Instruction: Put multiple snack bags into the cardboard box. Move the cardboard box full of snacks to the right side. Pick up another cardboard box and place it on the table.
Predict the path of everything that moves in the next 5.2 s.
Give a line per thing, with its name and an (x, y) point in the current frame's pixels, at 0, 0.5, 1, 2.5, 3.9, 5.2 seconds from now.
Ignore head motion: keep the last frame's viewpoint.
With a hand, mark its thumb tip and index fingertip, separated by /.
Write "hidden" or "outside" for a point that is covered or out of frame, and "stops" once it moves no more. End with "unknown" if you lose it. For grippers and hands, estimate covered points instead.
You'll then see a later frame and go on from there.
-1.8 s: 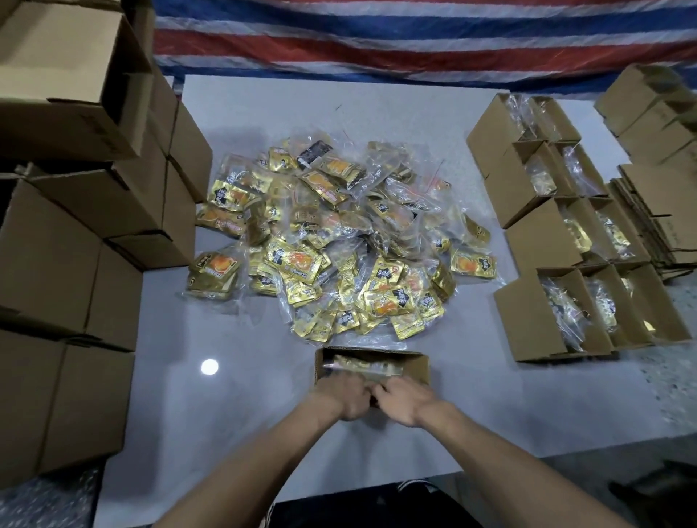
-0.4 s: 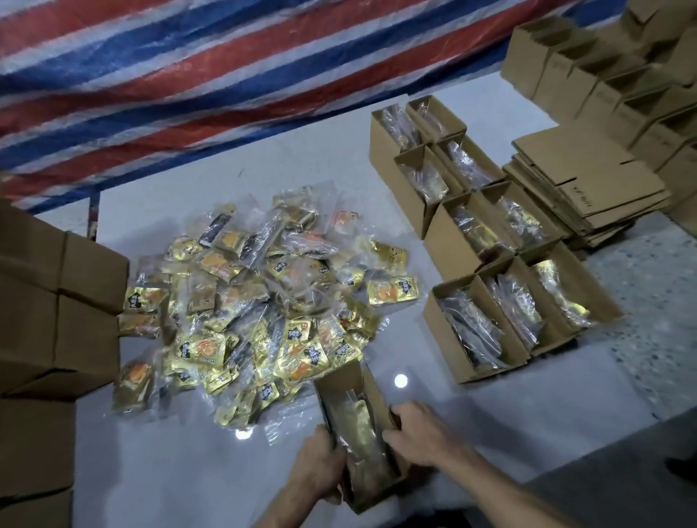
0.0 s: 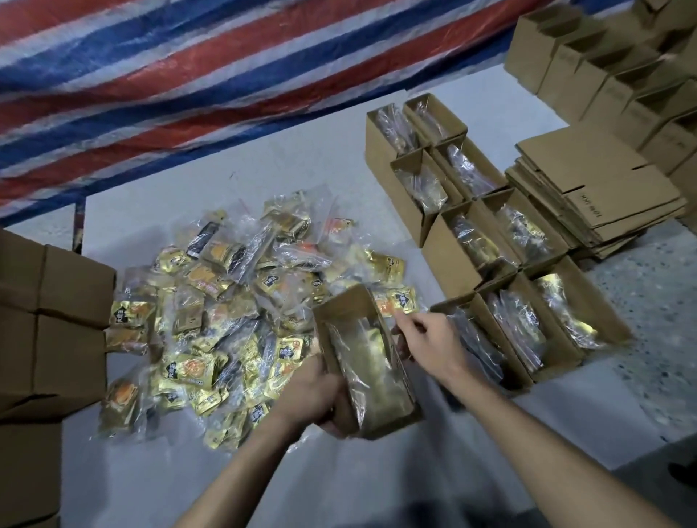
open brown cardboard box: (367, 363) (374, 256) (405, 255) (416, 276) (426, 264) (426, 264)
clear bag of gold snack packets: (368, 368) (376, 254) (403, 249) (409, 266) (394, 279) (394, 279)
left hand: (340, 380)/(352, 384) (351, 275)/(357, 272) (391, 264)/(397, 268) (403, 285)/(403, 285) (38, 470)/(41, 470) outside
right hand: (393, 309)/(401, 344) (402, 238)/(403, 243) (434, 248)/(435, 242) (452, 274)/(447, 274) (196, 390)/(213, 406) outside

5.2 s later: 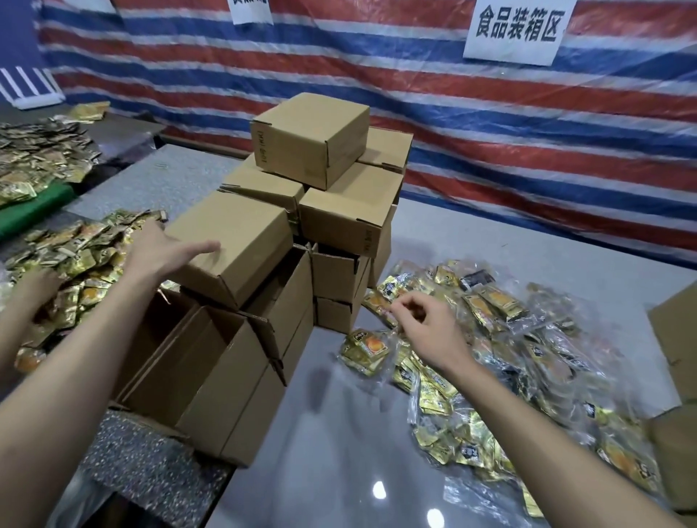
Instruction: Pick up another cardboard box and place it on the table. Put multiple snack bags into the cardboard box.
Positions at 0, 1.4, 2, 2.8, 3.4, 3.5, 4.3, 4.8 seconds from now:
open brown cardboard box: (229, 246) (438, 364) (501, 481) outside outside outside outside outside
clear bag of gold snack packets: (544, 367) (544, 367) (544, 367) (544, 367) (548, 372) (545, 372) (596, 371) (563, 479)
left hand: (221, 240)/(162, 232) (398, 326)/(391, 320) (462, 471)/(459, 464) (446, 512)/(445, 515) (457, 516)/(459, 516) (460, 513)/(461, 514) (477, 502)/(465, 504) (610, 508)/(546, 420)
right hand: (393, 304)/(390, 316) (513, 338)/(479, 363) (545, 502)/(542, 500) outside (564, 383)/(576, 392) (556, 382)/(569, 398) (646, 348)/(631, 347) (592, 423)/(592, 431)

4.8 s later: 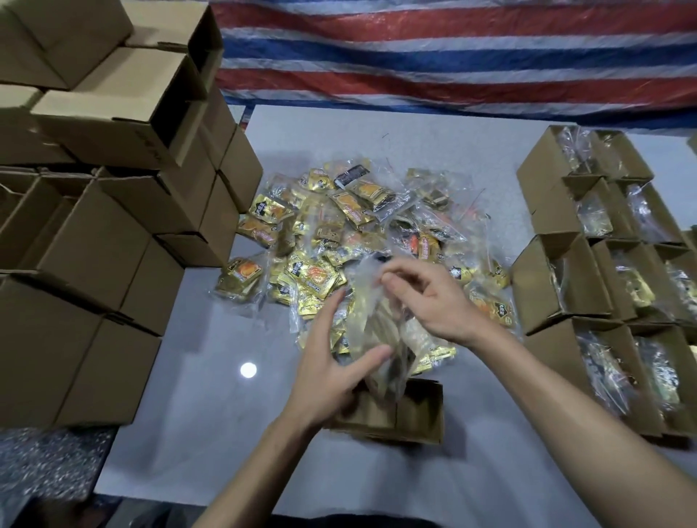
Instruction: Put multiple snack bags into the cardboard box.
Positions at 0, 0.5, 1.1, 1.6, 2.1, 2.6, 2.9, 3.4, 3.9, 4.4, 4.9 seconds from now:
open brown cardboard box: (387, 412) (387, 412) (387, 412) (387, 412) (387, 412) (387, 412) (381, 408) (382, 413) (367, 395) (370, 384) (369, 387)
clear bag of gold snack packets: (381, 337) (379, 377) (392, 393) (390, 408) (387, 412) (383, 409) (382, 415) (379, 419) (366, 404) (367, 395) (367, 397)
left hand: (390, 349)/(348, 289) (387, 350)/(373, 354) (376, 385)/(382, 393) (369, 388)/(385, 398) (358, 389)/(353, 406) (348, 390)/(347, 391) (360, 389)/(350, 412) (326, 407)/(344, 396) (319, 382)/(318, 376) (312, 386)/(324, 385) (313, 386)/(325, 385)
right hand: (383, 277)/(372, 284) (404, 356)/(401, 337) (426, 378)/(415, 371) (427, 404)/(428, 407) (426, 392)/(419, 396) (417, 412)/(419, 414) (411, 397)/(420, 412) (428, 404)/(429, 388) (414, 363)/(416, 379) (436, 294)/(452, 278) (424, 276)/(426, 282)

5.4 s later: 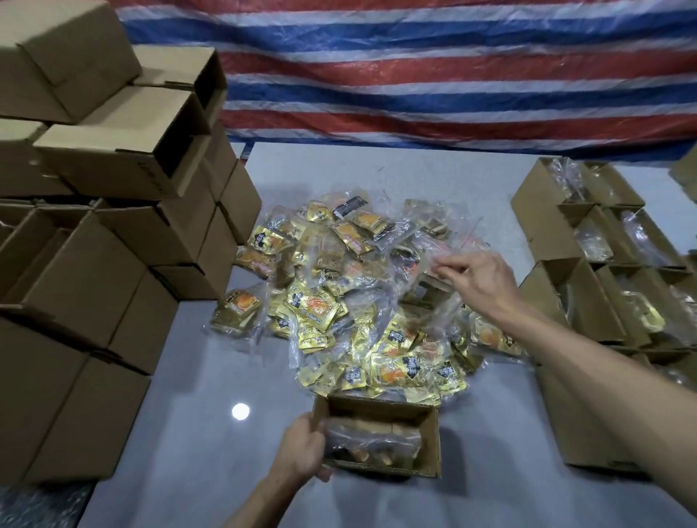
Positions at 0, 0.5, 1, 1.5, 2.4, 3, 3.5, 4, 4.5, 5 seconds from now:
open brown cardboard box: (377, 437) (379, 439) (377, 444) (374, 441) (378, 453) stops
clear bag of gold snack packets: (372, 444) (373, 445) (375, 449) (369, 452) (371, 468) (371, 468) (371, 468) hidden hidden hidden
clear bag of gold snack packets: (430, 292) (427, 330) (389, 398) (383, 418) (376, 434) (371, 439) (371, 438) (372, 450) (365, 451) (366, 443)
left hand: (318, 423)/(327, 432) (318, 427)/(327, 434) (313, 440)/(328, 444) (311, 432)/(322, 440) (352, 415)/(361, 423) (333, 421)/(346, 422) (333, 416)/(330, 442) (336, 424)/(333, 433) (338, 445)/(332, 450) (341, 445)/(341, 444)
right hand: (435, 270)/(434, 257) (448, 306)/(431, 291) (419, 367)/(400, 359) (390, 382)/(374, 383) (401, 434)/(396, 411) (419, 438)/(404, 435) (407, 435)/(405, 455) (401, 442)/(411, 464) (391, 458)/(381, 469) (395, 453)/(388, 463)

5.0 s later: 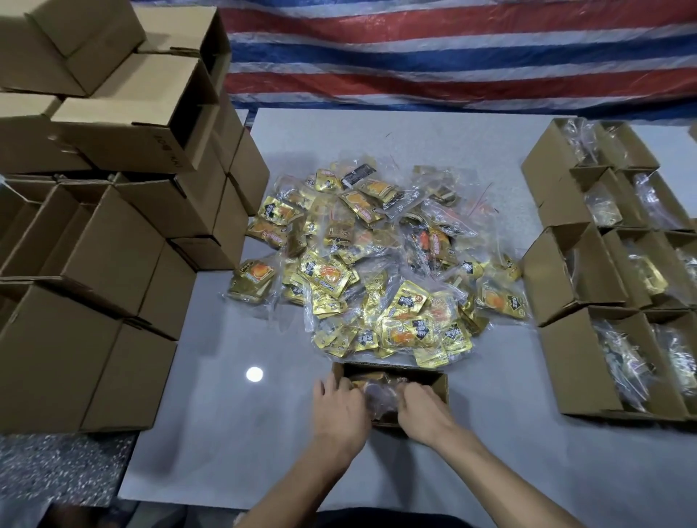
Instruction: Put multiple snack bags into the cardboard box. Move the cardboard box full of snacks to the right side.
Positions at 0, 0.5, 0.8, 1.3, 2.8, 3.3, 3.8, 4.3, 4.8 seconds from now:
open brown cardboard box: (390, 396) (396, 389) (428, 370) (489, 221) (532, 180) (543, 196) (546, 187) (528, 200) (528, 200)
clear bag of gold snack packets: (380, 396) (387, 389) (418, 363) (484, 212) (527, 179) (543, 195) (554, 185) (557, 191) (557, 191)
left hand: (358, 398)/(357, 397) (350, 395)/(350, 399) (371, 350)/(370, 370) (473, 211)/(438, 210) (521, 198)/(502, 183) (534, 212)/(509, 188) (537, 191)/(523, 194) (400, 179)/(401, 202) (242, 229)/(246, 227)
right hand: (407, 405)/(401, 413) (443, 411)/(434, 391) (473, 394)/(466, 388) (520, 274)/(515, 267) (482, 245)/(493, 239) unknown

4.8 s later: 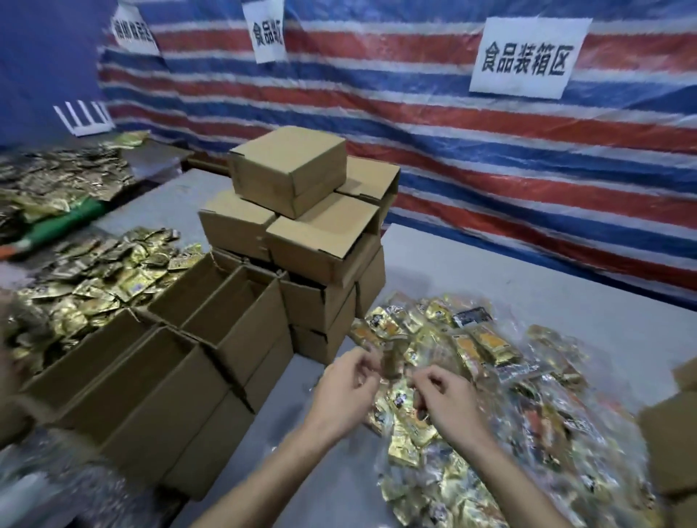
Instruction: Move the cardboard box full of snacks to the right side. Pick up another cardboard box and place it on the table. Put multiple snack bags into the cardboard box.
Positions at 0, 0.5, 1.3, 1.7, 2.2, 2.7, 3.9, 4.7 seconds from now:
open brown cardboard box: (289, 169) (282, 161) (295, 174) (348, 127) (475, 261) outside outside outside
clear bag of gold snack packets: (342, 385) (342, 385) (342, 385) (342, 385) (342, 385) (342, 385) (342, 385) (321, 424)
left hand: (374, 372)/(379, 373) (293, 177)/(259, 163) (269, 144)/(241, 149) (310, 95)/(301, 99) (447, 264)/(430, 256) outside (325, 429)/(328, 433) (319, 451)/(326, 453)
right hand: (411, 375)/(409, 395) (367, 265)/(364, 266) (292, 200)/(323, 189) (347, 170)/(353, 185) (585, 374)/(544, 357) outside outside outside

